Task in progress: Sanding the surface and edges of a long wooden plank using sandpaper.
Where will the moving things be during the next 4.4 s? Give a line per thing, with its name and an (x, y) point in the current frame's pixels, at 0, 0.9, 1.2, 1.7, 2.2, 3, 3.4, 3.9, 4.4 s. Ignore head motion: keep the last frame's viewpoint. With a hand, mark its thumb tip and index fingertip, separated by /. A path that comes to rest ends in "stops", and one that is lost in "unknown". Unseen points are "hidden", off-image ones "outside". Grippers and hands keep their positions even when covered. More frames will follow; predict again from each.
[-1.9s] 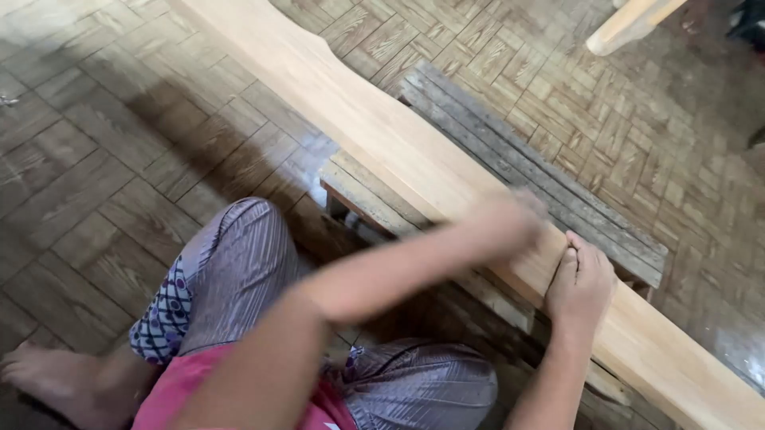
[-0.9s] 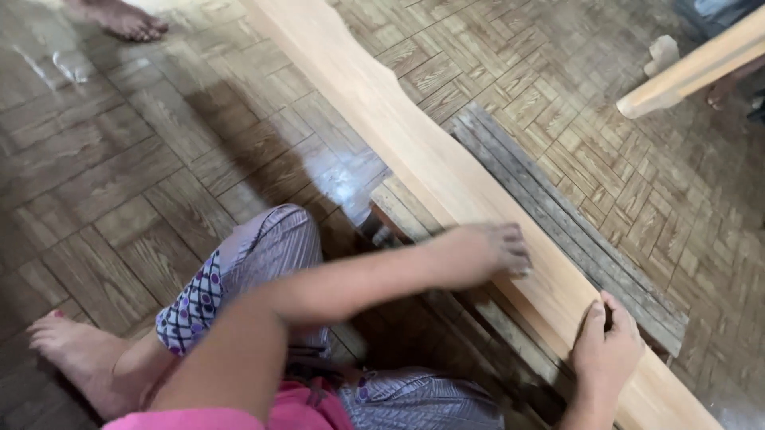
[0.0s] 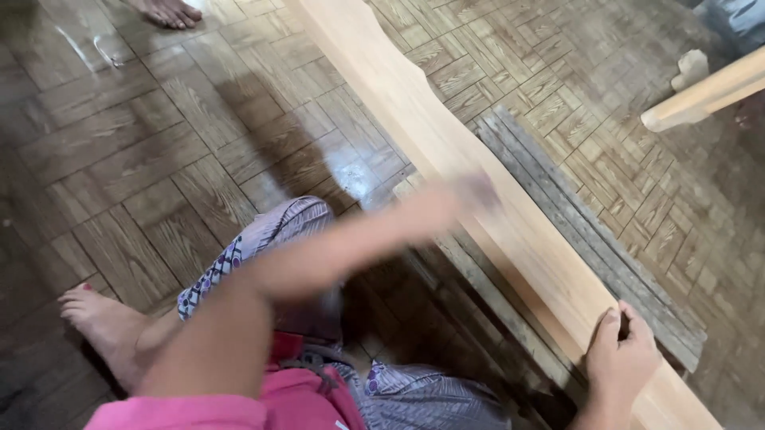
small reddish-brown sandpaper piece: (483, 193) (501, 181) (416, 84) (573, 270) (439, 93) (438, 102) (465, 201) (373, 80) (380, 94)
left hand: (481, 207)/(497, 197) (511, 192)/(519, 185) (426, 97)/(428, 94) (577, 287)/(577, 278) (458, 96)/(438, 107) (455, 109)/(455, 104) (471, 217)/(484, 214) (368, 101)/(381, 89) (395, 98)/(397, 101)
right hand: (617, 314)/(621, 306) (625, 322)/(619, 306) (627, 318)/(618, 301) (624, 323)/(622, 306) (619, 314)/(615, 304) (607, 307)/(595, 320) (521, 225)/(528, 208) (523, 228)/(530, 214) (532, 233)/(530, 215)

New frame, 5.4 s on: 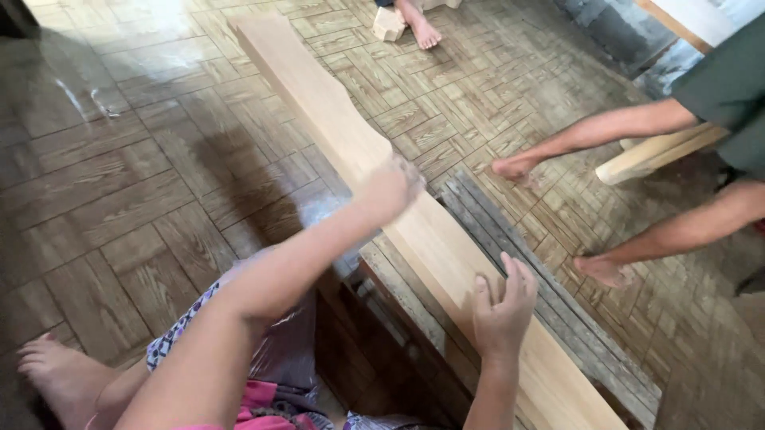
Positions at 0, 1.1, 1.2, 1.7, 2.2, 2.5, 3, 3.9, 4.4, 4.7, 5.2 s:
small reddish-brown sandpaper piece: (409, 177) (485, 267) (476, 251) (558, 335) (496, 269) (577, 353) (599, 379) (590, 400) outside (622, 420) (565, 349)
left hand: (425, 177)/(414, 181) (424, 177)/(421, 162) (424, 176)/(421, 167) (424, 170)/(407, 183) (425, 168)/(410, 180) (422, 170)/(408, 179) (423, 170)/(410, 183) (422, 169)/(407, 181) (427, 174)/(413, 181) stops
right hand: (483, 278)/(500, 256) (473, 264)/(475, 251) (470, 248)/(473, 235) (560, 332)/(555, 319) (486, 269)/(483, 258) (578, 354)/(568, 338) (604, 381)/(595, 366) (588, 402)/(586, 384) outside (618, 419)/(622, 408) (559, 350)/(558, 334)

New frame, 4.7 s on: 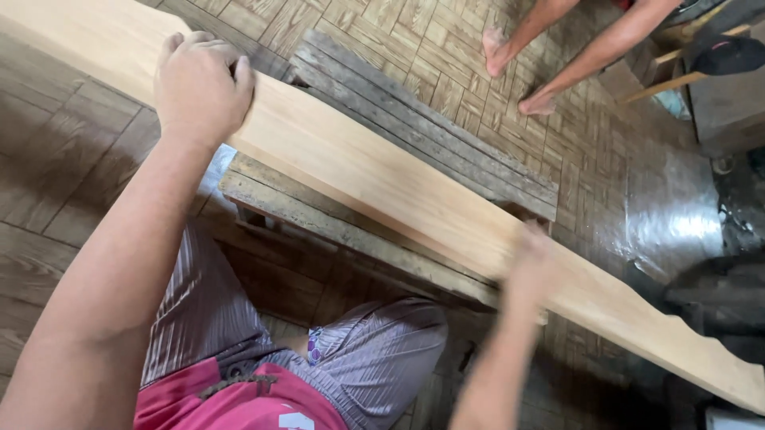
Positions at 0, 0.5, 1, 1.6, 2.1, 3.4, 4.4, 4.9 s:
small reddish-brown sandpaper piece: (531, 236) (470, 203) (494, 221) (600, 303) (413, 208) (387, 196) (449, 256) (207, 80)
left hand: (244, 57)/(240, 78) (241, 63)/(239, 82) (238, 61)/(239, 80) (245, 65)/(245, 69) (250, 72)/(251, 76) (388, 168)/(389, 152) (459, 268)/(452, 249) (212, 80)/(207, 72)
right hand: (527, 238)/(529, 226) (465, 207)/(462, 190) (495, 228)/(492, 211) (606, 308)/(604, 307) (393, 219)/(389, 213) (402, 177)/(415, 169) (519, 228)/(523, 222) (521, 232)/(521, 227)

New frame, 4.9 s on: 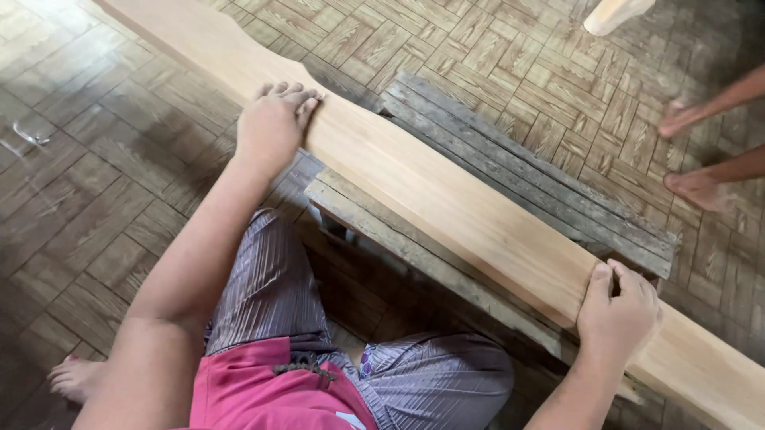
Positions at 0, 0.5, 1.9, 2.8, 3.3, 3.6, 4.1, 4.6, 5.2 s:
small reddish-brown sandpaper piece: (310, 100) (541, 267) (271, 103) (323, 86) (611, 291) (566, 253) (307, 85) (515, 236) (539, 242)
left hand: (312, 99)/(312, 95) (549, 292)/(555, 277) (287, 103)/(277, 91) (334, 85)/(334, 87) (609, 308)/(613, 298) (572, 276)/(570, 272) (309, 95)/(310, 104) (508, 233)/(516, 228) (379, 101)/(370, 85)
right hand: (606, 269)/(609, 265) (611, 273)/(615, 264) (616, 271)/(620, 266) (693, 317)/(697, 313) (690, 330)/(683, 323) (700, 331)/(699, 326) (694, 324)/(695, 319) (497, 241)/(513, 206) (528, 236)/(529, 215)

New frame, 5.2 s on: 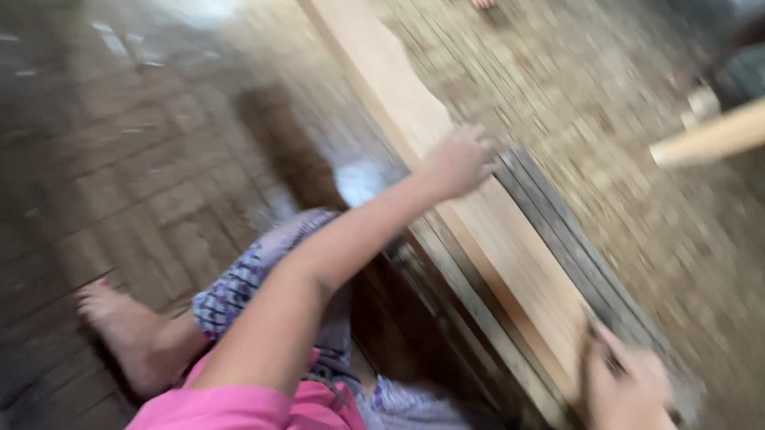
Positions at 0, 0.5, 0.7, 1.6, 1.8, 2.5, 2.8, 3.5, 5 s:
small reddish-brown sandpaper piece: (607, 354) (541, 255) (603, 334) (662, 425) outside (513, 242) (516, 239) (498, 217) hidden
left hand: (502, 168)/(495, 149) (497, 170)/(472, 173) (494, 168)/(475, 171) (485, 164)/(465, 168) (490, 160)/(472, 160) (491, 157)/(467, 179) (503, 154)/(468, 179) (493, 157)/(471, 165) (489, 162)/(476, 165)
right hand: (598, 344)/(603, 324) (537, 267)/(539, 259) (596, 329)/(587, 318) (662, 424)/(651, 417) outside (506, 249)/(518, 232) (508, 240)/(509, 230) (488, 215)/(490, 201) unknown

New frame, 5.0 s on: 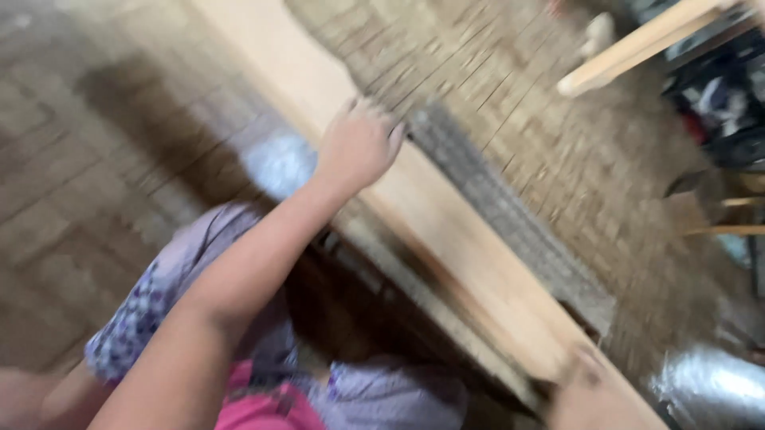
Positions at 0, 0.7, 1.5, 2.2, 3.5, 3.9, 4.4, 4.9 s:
small reddish-brown sandpaper piece: hidden (583, 341) (443, 193) (562, 323) (391, 112) (427, 184) (414, 165) (490, 269)
left hand: (405, 125)/(393, 129) (397, 122)/(388, 138) (392, 119)/(383, 149) (399, 123)/(388, 142) (404, 120)/(431, 111) (435, 203)/(430, 205) (414, 181)/(419, 183) (480, 286)/(486, 282)

